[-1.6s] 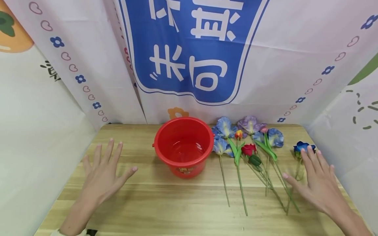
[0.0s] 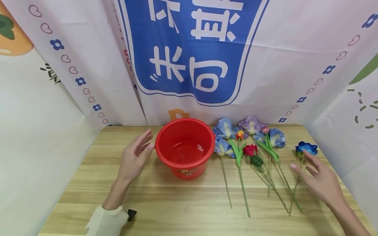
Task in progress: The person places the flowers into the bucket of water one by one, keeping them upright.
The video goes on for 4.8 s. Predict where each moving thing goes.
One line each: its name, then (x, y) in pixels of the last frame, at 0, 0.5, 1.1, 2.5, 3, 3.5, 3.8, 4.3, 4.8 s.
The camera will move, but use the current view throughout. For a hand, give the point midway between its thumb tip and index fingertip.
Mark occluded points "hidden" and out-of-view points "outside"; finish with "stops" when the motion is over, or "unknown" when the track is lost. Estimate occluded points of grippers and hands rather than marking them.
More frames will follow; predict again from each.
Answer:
blue rose: (305, 151) (305, 151) (304, 152) hidden (320, 127) (300, 110) (285, 100) (267, 84) (252, 71)
left hand: (148, 138) (152, 144) stops
right hand: (292, 157) (300, 163) (296, 162) unknown

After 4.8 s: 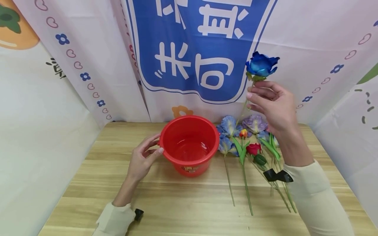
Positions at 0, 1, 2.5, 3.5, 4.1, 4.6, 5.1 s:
blue rose: (260, 69) (219, 74) (175, 110) stops
right hand: (244, 90) (208, 94) (179, 120) (234, 116) (243, 140) (241, 151) (240, 155)

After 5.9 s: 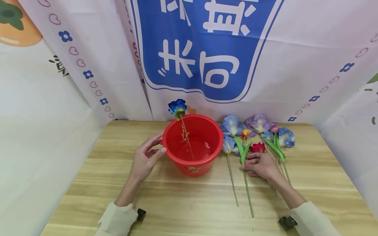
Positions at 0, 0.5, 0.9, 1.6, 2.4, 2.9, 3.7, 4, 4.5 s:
yellow-red tulip: (243, 158) (242, 159) (244, 157) (257, 135) (257, 106) (253, 89) (224, 90) (216, 95) (202, 105)
right hand: (239, 162) (239, 162) (241, 161) (251, 141) (246, 116) (240, 99) (215, 98) (208, 103) (196, 113)

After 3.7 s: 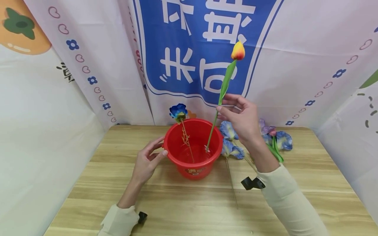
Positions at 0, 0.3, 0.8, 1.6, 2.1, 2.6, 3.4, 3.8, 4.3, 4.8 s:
yellow-red tulip: (223, 94) (215, 99) (202, 109) (196, 129) stops
right hand: (214, 102) (208, 107) (196, 116) (200, 121) (231, 124) (243, 135) (275, 144) (278, 151) (275, 158) (275, 158)

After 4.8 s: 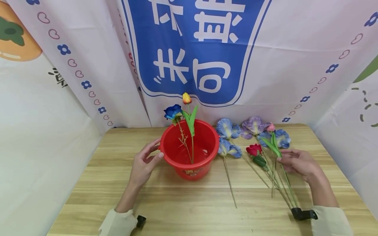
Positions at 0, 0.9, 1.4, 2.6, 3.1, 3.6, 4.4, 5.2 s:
pink tulip: (278, 152) (280, 143) (272, 132) (237, 93) (217, 91) (197, 108) (179, 121) (175, 132)
right hand: (272, 156) (273, 146) (265, 134) (230, 98) (210, 95) (192, 110) (175, 125) (173, 133)

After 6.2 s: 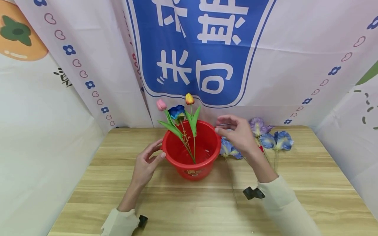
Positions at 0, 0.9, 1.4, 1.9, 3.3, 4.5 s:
blue iris: (277, 141) (277, 141) (277, 141) (277, 141) (287, 126) (275, 108)
right hand: (211, 125) (258, 133) (266, 139) (272, 145) (275, 144) (260, 133)

